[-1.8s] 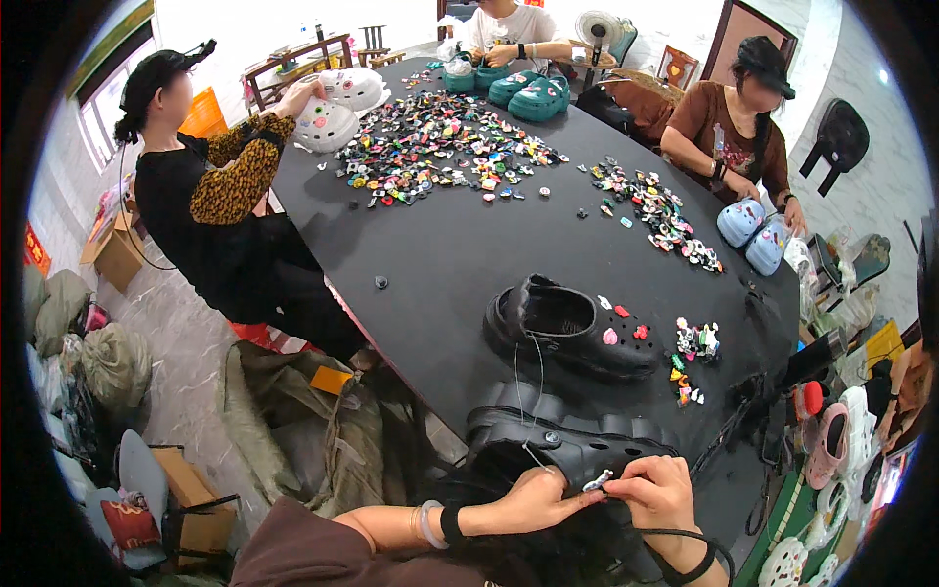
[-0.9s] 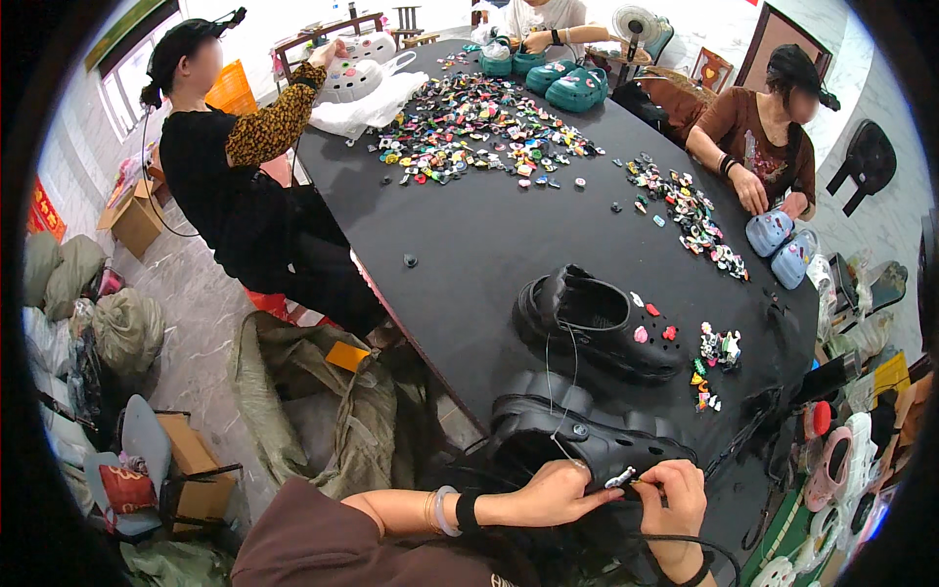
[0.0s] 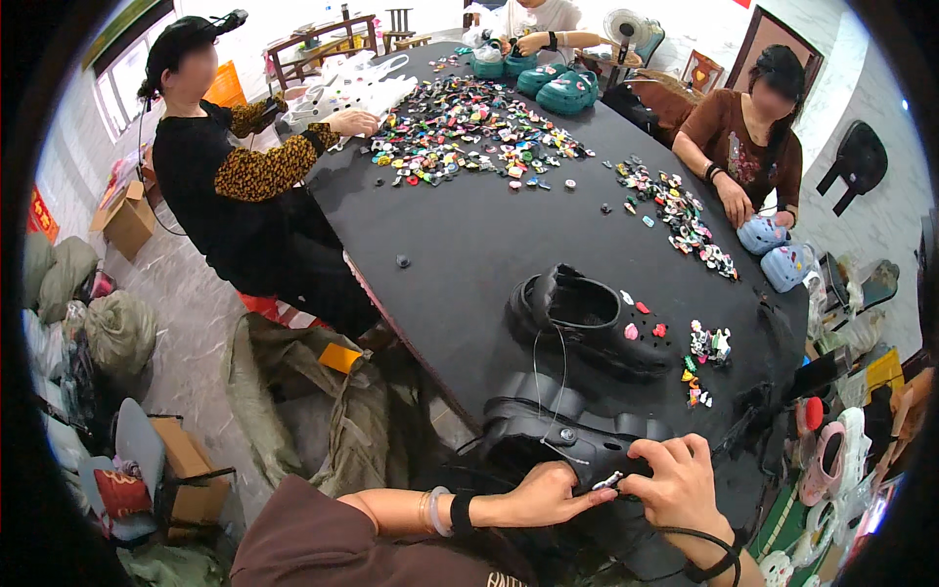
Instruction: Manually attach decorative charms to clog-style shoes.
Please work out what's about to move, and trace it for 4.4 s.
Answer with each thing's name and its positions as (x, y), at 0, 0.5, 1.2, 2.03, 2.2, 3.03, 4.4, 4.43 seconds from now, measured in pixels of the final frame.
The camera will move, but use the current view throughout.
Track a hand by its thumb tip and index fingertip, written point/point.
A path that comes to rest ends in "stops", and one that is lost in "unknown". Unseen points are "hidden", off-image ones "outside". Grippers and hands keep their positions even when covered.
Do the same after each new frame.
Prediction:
black clog: (572, 437) (573, 438) (572, 439) (558, 444) (554, 441) (592, 415) (603, 409) (603, 409)
black clog: (590, 323) (590, 323) (590, 323) (590, 323) (590, 323) (590, 323) (610, 328) (612, 328)
gray and white figure charm: (609, 481) (607, 482) (601, 490) hidden hidden (629, 408) (638, 396) (638, 396)
left hand: (606, 498)/(602, 472) (605, 497)/(596, 481) (605, 501)/(597, 489) (609, 503)/(605, 490) (611, 485)/(613, 469) (589, 455)/(593, 427) (550, 330)/(567, 295) (553, 334)/(565, 303)
right hand: (638, 487)/(630, 490) (627, 489)/(639, 468) (626, 497)/(624, 492) (624, 480)/(621, 438) (623, 483)/(621, 440) (643, 425)/(654, 391) (615, 471)/(597, 475) (604, 476)/(587, 473)

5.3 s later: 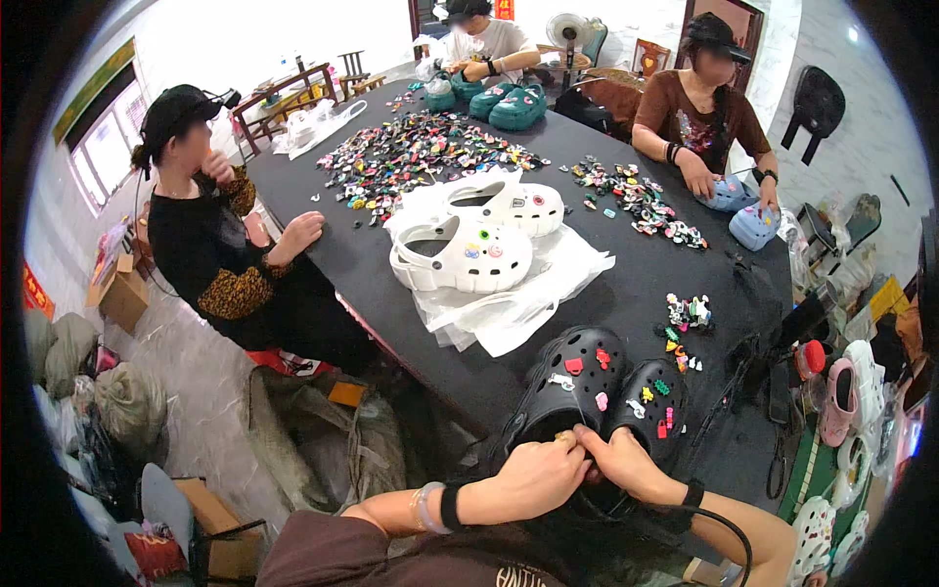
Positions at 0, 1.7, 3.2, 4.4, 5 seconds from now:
black clog: (643, 421) hidden hidden (808, 534) (808, 534)
black clog: (565, 399) hidden hidden (825, 526) (825, 526)
white clog with green and pink charms: (462, 257) (462, 257) (588, 210) (624, 424) (616, 425)
white clog with red round charm: (502, 205) (502, 205) (668, 180) (592, 337) (571, 332)
translucent white plastic bag: (506, 286) (549, 285) (462, 255) (473, 239) (732, 209)
left hand: (585, 467)/(581, 458) (491, 362)/(491, 325) (510, 358)/(501, 336) (505, 322)/(500, 309) (590, 290)/(616, 269)
right hand: (580, 430)/(598, 456) (811, 410)/(813, 400) (612, 189)/(611, 174) (600, 443)/(590, 406) (716, 330)/(686, 297)

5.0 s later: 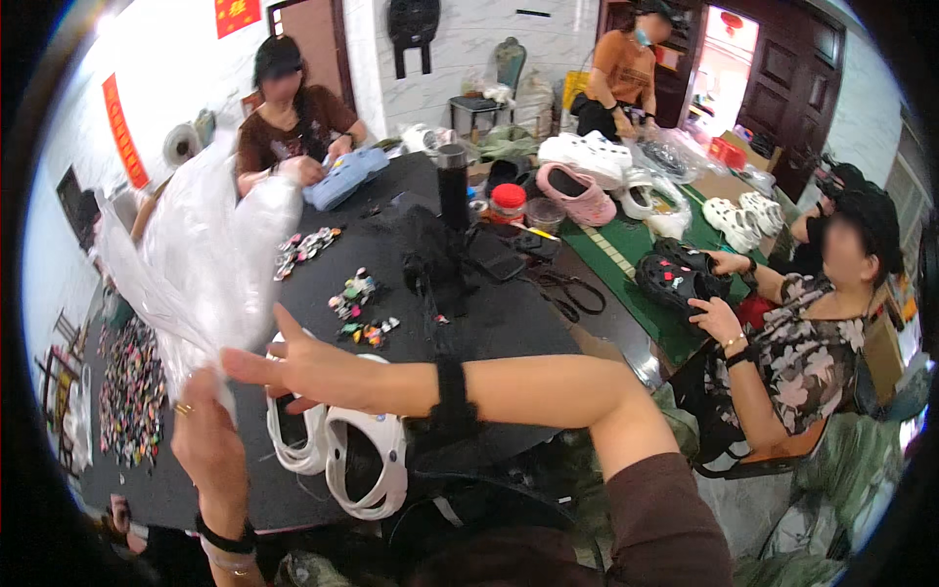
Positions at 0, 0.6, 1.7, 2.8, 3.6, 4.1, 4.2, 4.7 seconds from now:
white clog with green and pink charms: (367, 448) (367, 448) (367, 448) (295, 489) (315, 483) (360, 461) (362, 460) (365, 468)
translucent white plastic bag: (198, 264) (664, 65) (527, 203) (527, 203) (527, 203) (527, 203) (527, 203) hidden
green and white rectangular charm: (434, 382) (434, 382) (434, 382) (422, 398) (418, 395) (418, 395) (418, 395) hidden
left hand: (213, 401)/(208, 373) (280, 443)/(275, 421) (299, 501)/(272, 471) (238, 468)/(241, 430) (307, 479)/(307, 474) (371, 439)/(362, 444) (373, 438)/(363, 442) (378, 445)/(364, 447)
right hand: (233, 365)/(269, 331) (686, 137)/(689, 130) (473, 353)/(460, 356) (434, 400)/(428, 392) (424, 361)/(420, 355) (391, 323)/(385, 318) (389, 321)/(384, 315) (408, 359)/(394, 342)

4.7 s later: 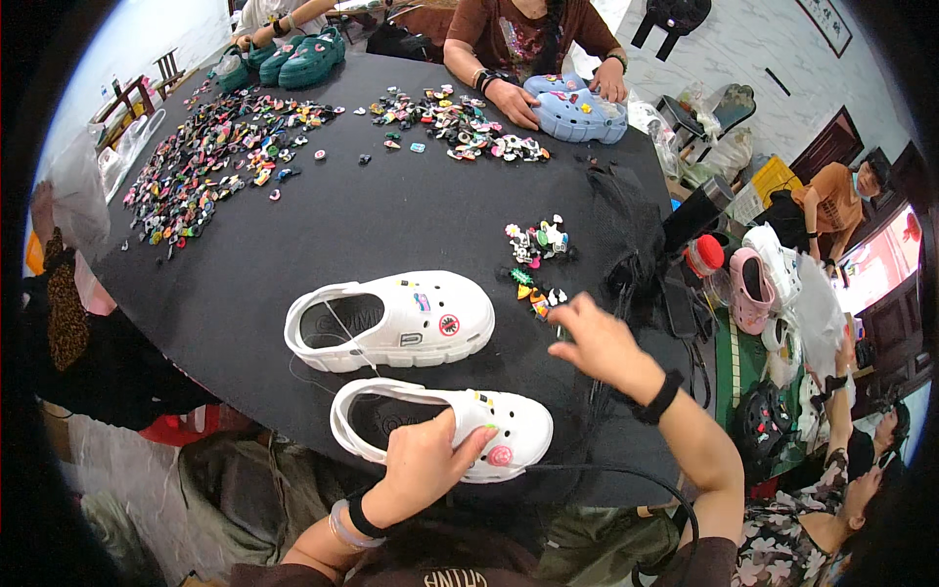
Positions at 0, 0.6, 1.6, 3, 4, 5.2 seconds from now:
white clog with red round charm: (392, 321) (392, 321) (392, 321) (392, 321) (427, 308) (463, 335)
small black and white charm: hidden hidden (536, 276) (505, 426) (555, 365) (552, 326)
left hand: (494, 435)/(470, 421) (498, 443)/(461, 446) (498, 444)/(462, 440) (479, 423)/(469, 412) (445, 322)/(449, 314) (487, 351)/(490, 342)
right hand: (560, 346)/(559, 321) (564, 269)/(558, 259) (540, 276)/(539, 266) (516, 436)/(520, 425) (571, 372)/(553, 357) (551, 332)/(554, 316)

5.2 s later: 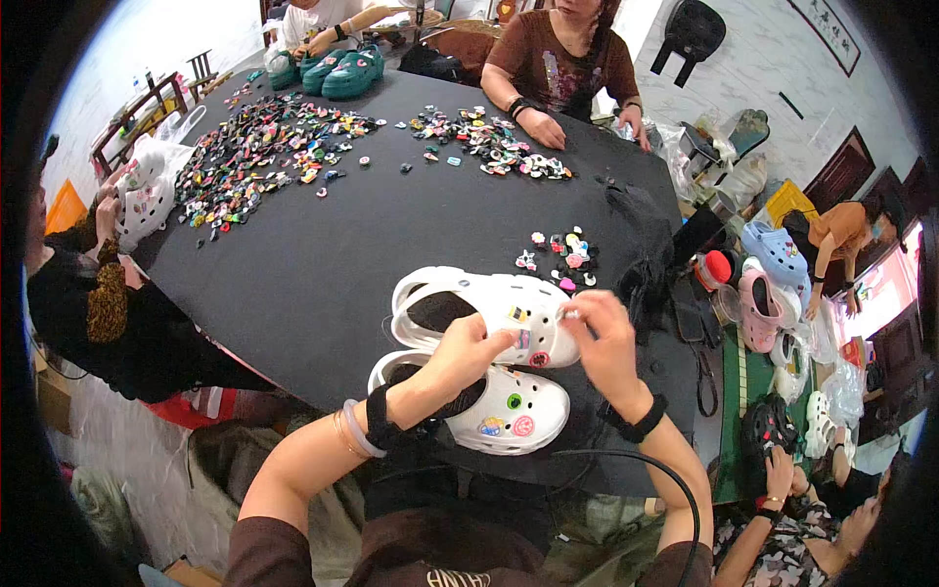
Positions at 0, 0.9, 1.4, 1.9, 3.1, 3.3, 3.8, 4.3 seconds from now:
white clog with red round charm: (491, 317) (444, 293) (445, 292) (446, 291) (452, 295) (450, 295) (450, 296) (452, 303)
bright pink charm: (566, 283) (570, 283) (588, 278) hidden hidden hidden hidden hidden
yellow triangular charm: hidden hidden hidden (559, 294) (534, 271) (511, 286) (505, 289) (505, 292)
left hand: (512, 332)/(514, 327) (467, 297)/(467, 289) unknown
right hand: (569, 318)/(571, 303) (570, 286)/(572, 281) (593, 276)/(592, 273) (557, 296)/(564, 288) (529, 281)/(531, 275) (517, 289)/(514, 276) (512, 292)/(507, 283) (508, 300)/(499, 252)

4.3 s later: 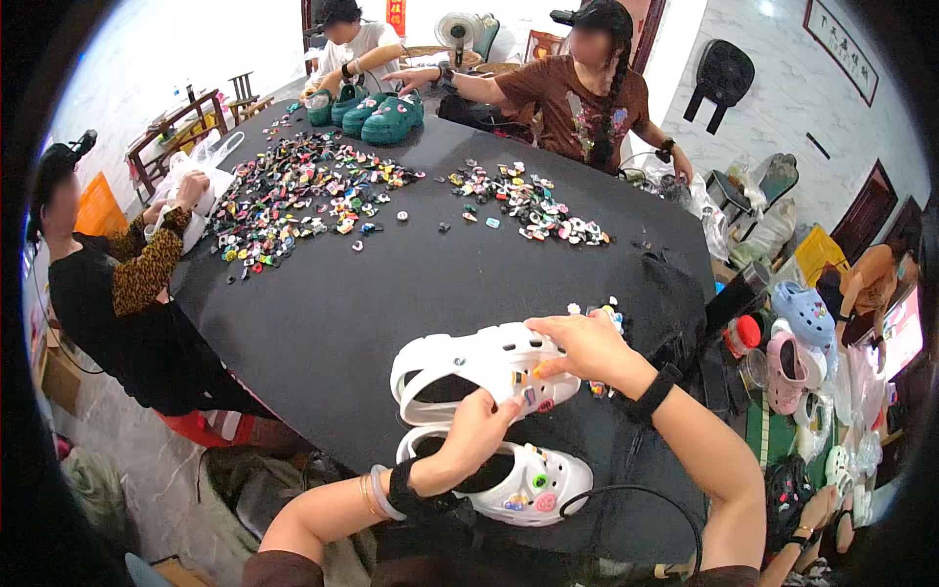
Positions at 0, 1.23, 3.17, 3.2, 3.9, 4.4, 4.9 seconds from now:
white clog with red round charm: (484, 374) (486, 371) (507, 404) stops
yellow triangular charm: (538, 370) (543, 364) (562, 389) stops
left hand: (519, 402)/(514, 404) (513, 397)/(505, 392) (528, 476)/(516, 466) (536, 474)/(529, 468) (537, 476)/(525, 479) (536, 475)/(528, 476) (536, 473)/(531, 473)
right hand: (540, 376)/(534, 326) (627, 500)/(615, 495) (671, 421)/(664, 409) (667, 389)/(661, 375) (611, 322)/(606, 311) (579, 343)/(586, 337) (611, 412)/(596, 416)

